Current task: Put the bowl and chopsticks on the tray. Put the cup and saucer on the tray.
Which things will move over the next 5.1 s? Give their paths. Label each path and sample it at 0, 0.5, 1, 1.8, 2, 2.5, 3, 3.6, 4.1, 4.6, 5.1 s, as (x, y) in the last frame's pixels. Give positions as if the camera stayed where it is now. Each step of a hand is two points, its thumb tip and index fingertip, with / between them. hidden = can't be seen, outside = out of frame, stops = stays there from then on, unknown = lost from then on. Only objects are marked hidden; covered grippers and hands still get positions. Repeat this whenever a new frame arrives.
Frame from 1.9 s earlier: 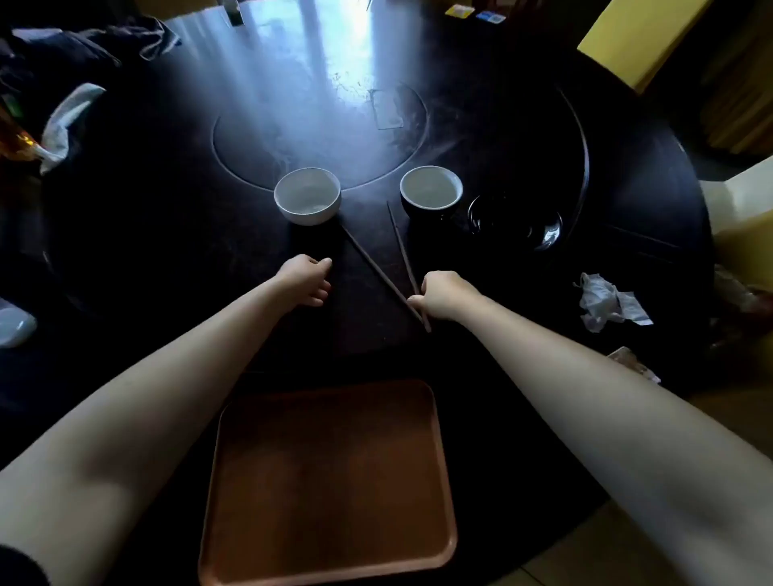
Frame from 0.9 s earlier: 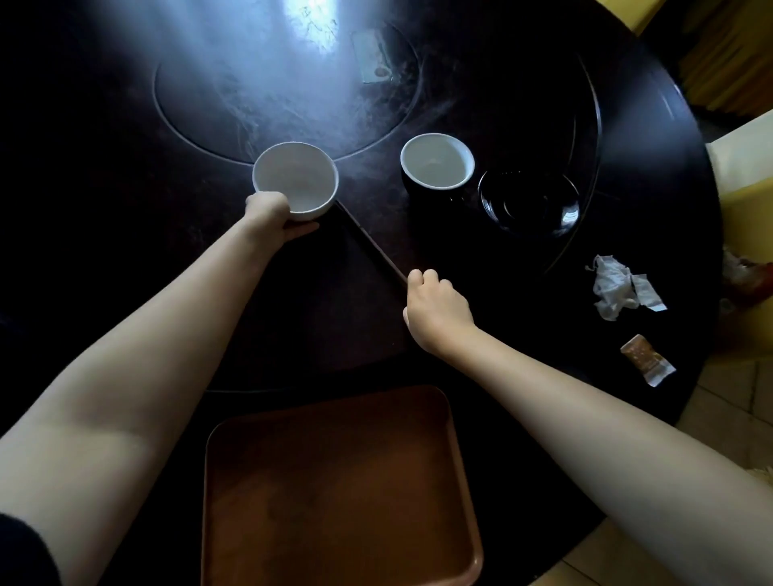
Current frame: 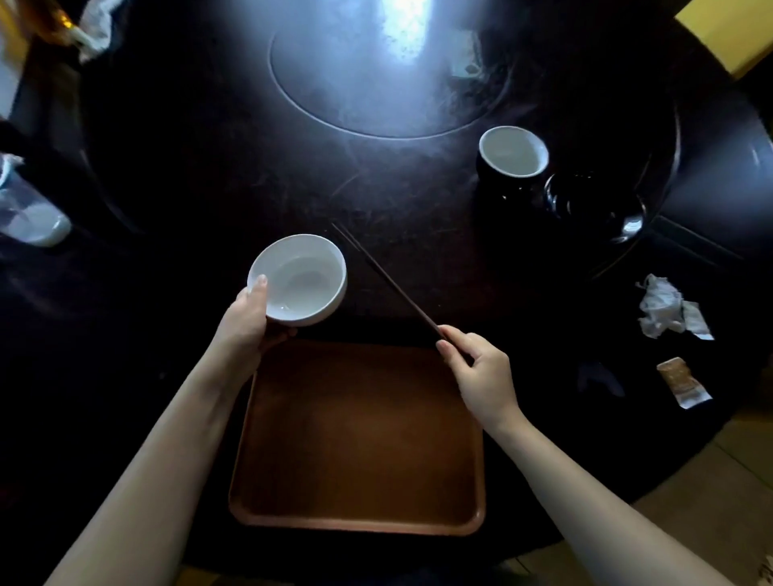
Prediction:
white bowl: (298, 280) (249, 390) (299, 405) (308, 382) (308, 382) (318, 393) stops
pair of dark chopsticks: (393, 285) (362, 376) (367, 359) (378, 357) (379, 357) (410, 363) hidden hidden hidden hidden hidden
black cup with white interior: (512, 157) (512, 157) (512, 157) (512, 157) (512, 157) (512, 157) (514, 157) (504, 158) (499, 175) (450, 216) (360, 255)
black saucer: (593, 208) (593, 208) (593, 208) (593, 208) (593, 208) (593, 208) (597, 203) (596, 203) (587, 231) (529, 291) (441, 421)
left hand: (263, 273)/(280, 280) (209, 384)/(230, 378) (259, 400)/(263, 401) (275, 389)/(281, 389) (271, 394)/(256, 382) (395, 283)/(390, 280) (529, 190)/(520, 206) (525, 177)/(521, 191) (502, 196)/(500, 209) (446, 244)/(444, 264) (349, 295)/(350, 307)
right hand: (439, 343)/(437, 325) (416, 391)/(411, 373) (410, 370)/(411, 358) (419, 365)/(414, 354) (423, 366)/(414, 352) (484, 338)/(474, 339) (613, 240)/(612, 251) (616, 239)/(615, 235) (606, 267)/(606, 263) (554, 322)/(559, 320) (481, 438)/(479, 435)

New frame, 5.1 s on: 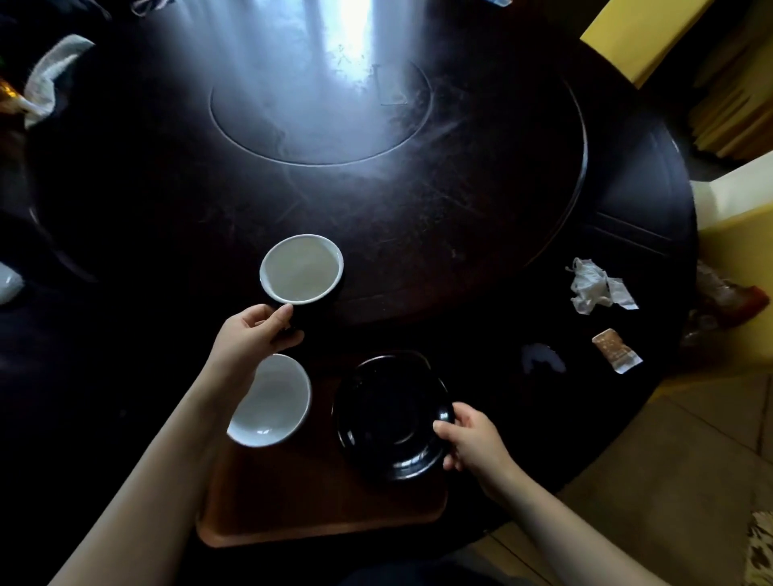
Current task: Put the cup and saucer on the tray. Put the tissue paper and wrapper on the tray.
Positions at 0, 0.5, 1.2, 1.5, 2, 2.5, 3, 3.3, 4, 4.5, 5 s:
white bowl: (269, 401) (269, 401) (269, 401) (269, 401) (269, 401) (258, 400) (256, 413) (260, 407) stops
black cup with white interior: (302, 272) (295, 309) (337, 384) (360, 403) (364, 403) (359, 397) (354, 397) (355, 398) (352, 388) stops
black saucer: (393, 414) (369, 422) (372, 425) (374, 436) stops
brown and white wrapper: (616, 350) (616, 350) (616, 350) (616, 350) (616, 350) (616, 350) (616, 350) (616, 350) (612, 343) (605, 353) (621, 295)
left hand: (291, 309)/(296, 319) (280, 347)/(285, 360) (325, 427)/(328, 444) (369, 442)/(376, 463) (396, 441)/(414, 455) (240, 432)/(251, 439) (250, 452)/(255, 457) (229, 410)/(217, 401) (549, 310)/(541, 287) (592, 294)/(593, 263) (593, 288)/(595, 282)
right hand: (435, 427)/(432, 424) (407, 432)/(409, 434) (412, 375)/(413, 367) (381, 415)/(393, 397) (390, 435)/(397, 380) (406, 405)/(404, 386) (403, 394)/(402, 372) (402, 396)/(399, 378) (619, 340)/(630, 331) (610, 342)/(615, 338) (624, 290)/(632, 288)

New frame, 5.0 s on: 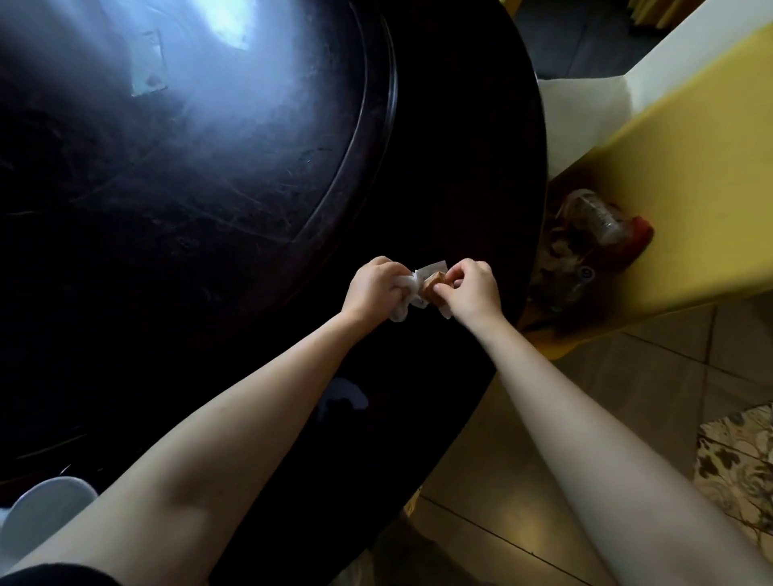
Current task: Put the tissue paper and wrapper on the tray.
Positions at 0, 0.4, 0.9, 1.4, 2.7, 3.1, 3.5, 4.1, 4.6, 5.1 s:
crumpled white tissue: (405, 294) (394, 304) (298, 363) (108, 500) outside outside outside outside outside outside
brown and white wrapper: (436, 290) (426, 297) (334, 349) (156, 460) outside outside outside stops
left hand: (402, 289)/(407, 279) (399, 300)/(403, 286) (303, 358)/(315, 342) (115, 487)/(124, 472) outside outside outside outside outside outside
right hand: (436, 285)/(448, 278) (424, 292)/(427, 282) (331, 343)/(332, 331) (143, 457)/(160, 435) outside outside outside outside outside outside

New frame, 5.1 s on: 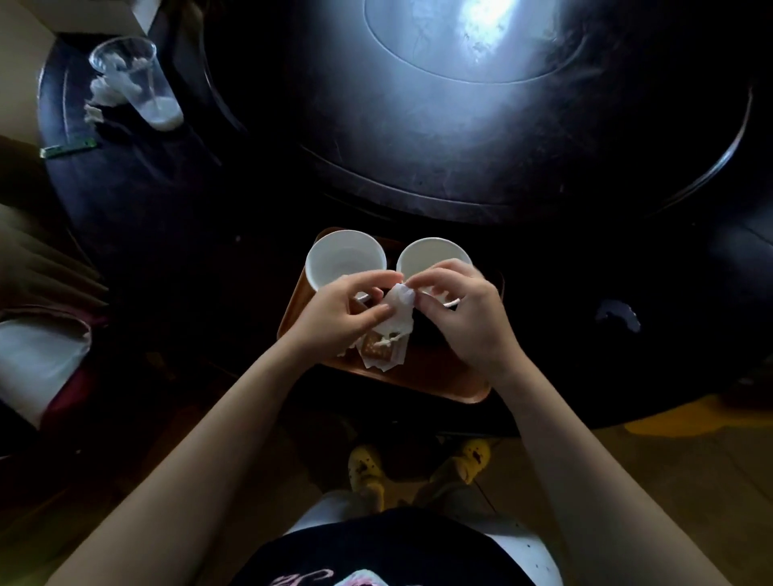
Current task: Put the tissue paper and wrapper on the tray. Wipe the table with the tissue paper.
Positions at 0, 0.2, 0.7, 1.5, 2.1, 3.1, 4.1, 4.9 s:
crumpled white tissue: (396, 308) (440, 297) (566, 290) (681, 329) (633, 273) (597, 339) (613, 341) (669, 350)
left hand: (393, 310)/(404, 274) (423, 300)/(428, 294) (566, 289)/(561, 266) (670, 315)/(669, 320) (558, 319)/(541, 289) (555, 325)/(538, 289) (558, 324)/(543, 288) (551, 368)/(538, 327)
right hand: (414, 295)/(406, 286) (455, 278)/(442, 270) (576, 296)/(566, 299) (675, 325)/(673, 309) (636, 284)/(634, 279) (619, 349)/(603, 336) (625, 353)/(618, 336) (670, 332)/(664, 326)

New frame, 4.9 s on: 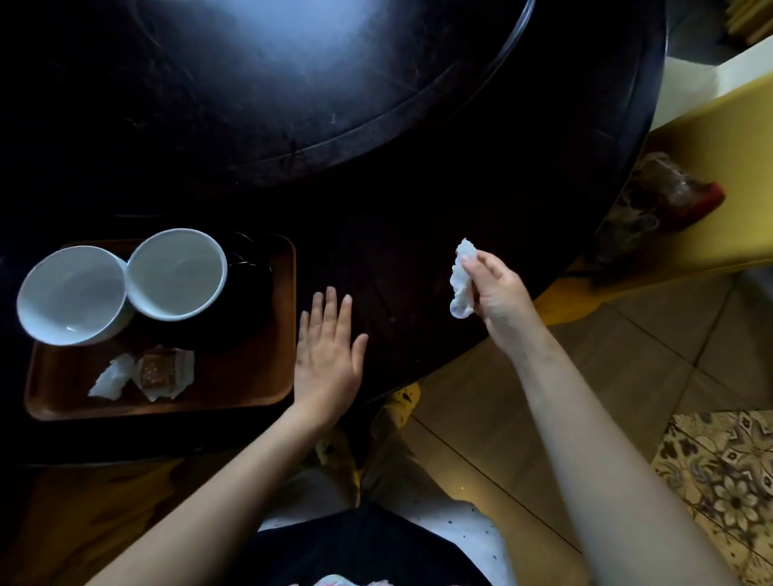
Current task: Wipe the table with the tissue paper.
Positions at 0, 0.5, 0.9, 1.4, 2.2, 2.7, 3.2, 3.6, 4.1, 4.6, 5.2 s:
crumpled white tissue: (463, 280) (416, 261) (396, 289) (422, 316) (423, 362) (482, 270) (398, 367) (409, 394) (414, 353) (407, 368) (228, 356)
left hand: (360, 332)/(340, 292) (363, 338)/(344, 299) (363, 339)/(344, 300) (362, 337)/(343, 297) (363, 340)/(344, 298) (363, 339)/(342, 298) (364, 339)/(343, 297) (363, 337)/(344, 295) (364, 339)/(345, 297) (361, 357)/(354, 313) (71, 403)/(79, 383)
right hand: (460, 262)/(455, 256) (424, 249)/(414, 240) (403, 291)/(398, 275) (430, 320)/(423, 300) (434, 361)/(426, 359) (492, 268)/(491, 264) (407, 379)/(403, 366) (412, 409)/(411, 401) (418, 369)/(416, 359) (397, 381)/(399, 367) (189, 372)/(194, 365)

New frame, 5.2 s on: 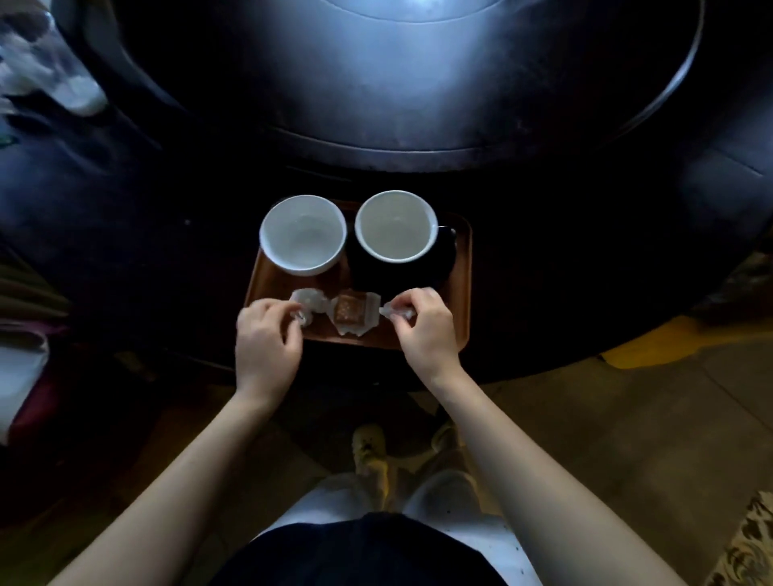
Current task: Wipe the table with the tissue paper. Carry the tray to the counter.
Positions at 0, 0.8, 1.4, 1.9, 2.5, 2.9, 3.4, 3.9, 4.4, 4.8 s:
white bowl: (303, 234) (303, 234) (303, 234) (302, 238) (325, 247) (395, 218) (498, 178) (630, 209) outside outside
pair of dark chopsticks: hidden hidden hidden hidden (380, 221) (456, 194) (564, 165) (700, 235) hidden hidden
black cup with white interior: (396, 228) (396, 228) (396, 228) (396, 231) (426, 244) (517, 221) (637, 206) (759, 310) outside outside
black saucer: (402, 263) (402, 263) (402, 263) (401, 266) (428, 282) (505, 265) (603, 257) (681, 350) outside outside
brown tray: (358, 278) (358, 278) (360, 276) (360, 278) (384, 294) (453, 277) (534, 262) (614, 320) outside outside
crumpled white tissue: (396, 313) (392, 318) (398, 323) (399, 324) (420, 344) (489, 336) (564, 333) (595, 405) outside outside
brown and white wrapper: (353, 311) (353, 311) (353, 311) (349, 316) (369, 333) (436, 319) (515, 301) (565, 340) (702, 563) outside
torn white tissue scrap: (307, 304) (307, 305) (307, 305) (306, 308) (322, 321) (383, 301) (458, 273) (529, 288) (697, 481) outside
left hand: (293, 320)/(296, 306) (262, 272)/(255, 262) (258, 258)/(251, 260) (254, 256)/(256, 268) (274, 263)/(277, 276) (342, 229)/(342, 245) (428, 188)/(423, 196) (548, 197)/(535, 203) outside/(749, 383) outside
right hand: (390, 312)/(394, 307) (391, 323)/(387, 313) (461, 270)/(478, 272) (467, 259)/(477, 268) (500, 276)/(494, 286) (590, 263)/(578, 273) (710, 270)/(686, 290) outside outside outside

